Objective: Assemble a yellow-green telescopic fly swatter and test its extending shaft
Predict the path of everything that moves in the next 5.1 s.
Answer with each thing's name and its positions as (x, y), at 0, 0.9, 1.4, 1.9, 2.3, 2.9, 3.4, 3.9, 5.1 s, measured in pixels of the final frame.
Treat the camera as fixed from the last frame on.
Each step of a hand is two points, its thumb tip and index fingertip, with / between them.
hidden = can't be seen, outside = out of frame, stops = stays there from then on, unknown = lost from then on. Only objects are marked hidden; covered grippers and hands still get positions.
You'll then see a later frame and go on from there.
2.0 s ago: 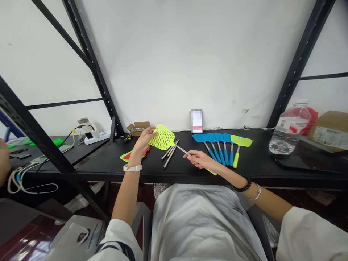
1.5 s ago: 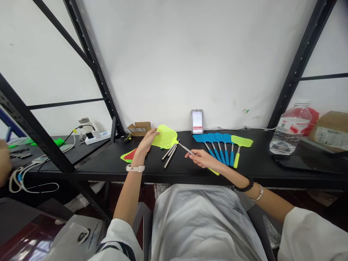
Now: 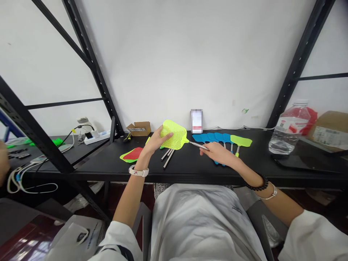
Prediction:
yellow-green telescopic fly swatter: (191, 143) (193, 145) (193, 146) (191, 139) (185, 141) (185, 142) (184, 145) (181, 148) (191, 161)
left hand: (174, 134)/(174, 127) (175, 136)/(175, 130) (175, 137)/(175, 131) (162, 128)/(168, 130) (182, 136)/(183, 138) (182, 137)/(181, 139) (180, 137)/(178, 138) (168, 133)/(167, 133) (168, 131)/(169, 131)
right hand: (202, 150)/(202, 156) (209, 150)/(206, 149) (207, 150)/(205, 149) (197, 146)/(200, 150) (192, 149)/(189, 150) (190, 149)/(188, 154) (191, 150)/(190, 151) (192, 157)/(193, 159) (207, 176)/(213, 189)

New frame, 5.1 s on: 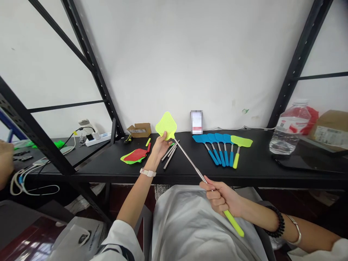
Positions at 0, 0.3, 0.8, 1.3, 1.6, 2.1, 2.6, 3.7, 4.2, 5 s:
yellow-green telescopic fly swatter: (191, 162) (192, 160) (194, 155) (147, 149) (160, 145) (182, 152) (184, 153) (197, 158) (195, 156) (176, 159)
left hand: (168, 132)/(169, 133) (172, 133)/(177, 135) (186, 139)/(186, 143) (127, 128)/(128, 130) (148, 125)/(149, 128) (166, 128)/(167, 131) (168, 128)/(169, 132) (191, 140)/(192, 146) (191, 140)/(194, 144) (148, 130)/(147, 131)
right hand: (207, 177)/(214, 191) (207, 175)/(214, 188) (205, 166)/(210, 174) (201, 190)/(207, 199) (202, 174)/(197, 184) (210, 164)/(194, 169) (208, 164)/(195, 172) (207, 166)/(198, 177) (205, 167)/(202, 174) (202, 181)/(208, 194)

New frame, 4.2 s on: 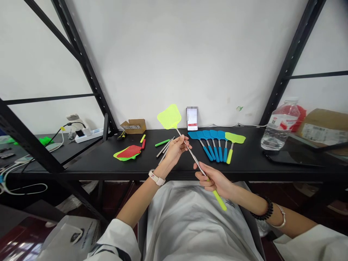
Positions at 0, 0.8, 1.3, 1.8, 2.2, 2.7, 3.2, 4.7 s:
yellow-green telescopic fly swatter: (190, 152) (171, 155) (175, 171) (176, 167) (177, 148) (176, 76) (184, 74) (185, 73)
left hand: (186, 136)/(189, 140) (142, 126)/(141, 127) (118, 130)/(115, 130) (112, 120)/(117, 120) (137, 116)/(145, 117) (192, 136)/(195, 129) (188, 131)/(191, 126) (189, 132)/(187, 131)
right hand: (200, 163)/(196, 170) (196, 177)/(202, 189) unknown

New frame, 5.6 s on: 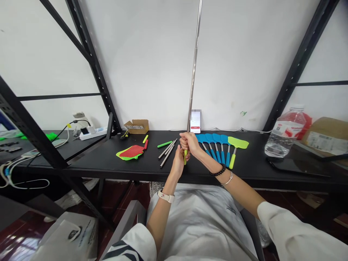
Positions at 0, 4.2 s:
yellow-green telescopic fly swatter: (194, 73) (180, 115)
left hand: (181, 143)/(187, 151) (141, 161)/(155, 166)
right hand: (180, 134)/(189, 140) (201, 173)/(213, 180)

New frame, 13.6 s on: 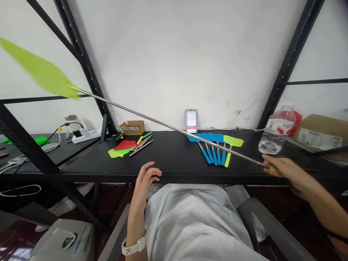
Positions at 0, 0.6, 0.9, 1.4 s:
yellow-green telescopic fly swatter: (163, 125) (184, 77) (186, 73) (211, 70)
left hand: (153, 170)/(155, 164) (191, 151)/(199, 156) (185, 140)/(192, 146) (189, 135)/(191, 149)
right hand: (259, 156)/(262, 168) (192, 161)/(193, 169) (191, 148)/(187, 145) (189, 132)/(181, 129)

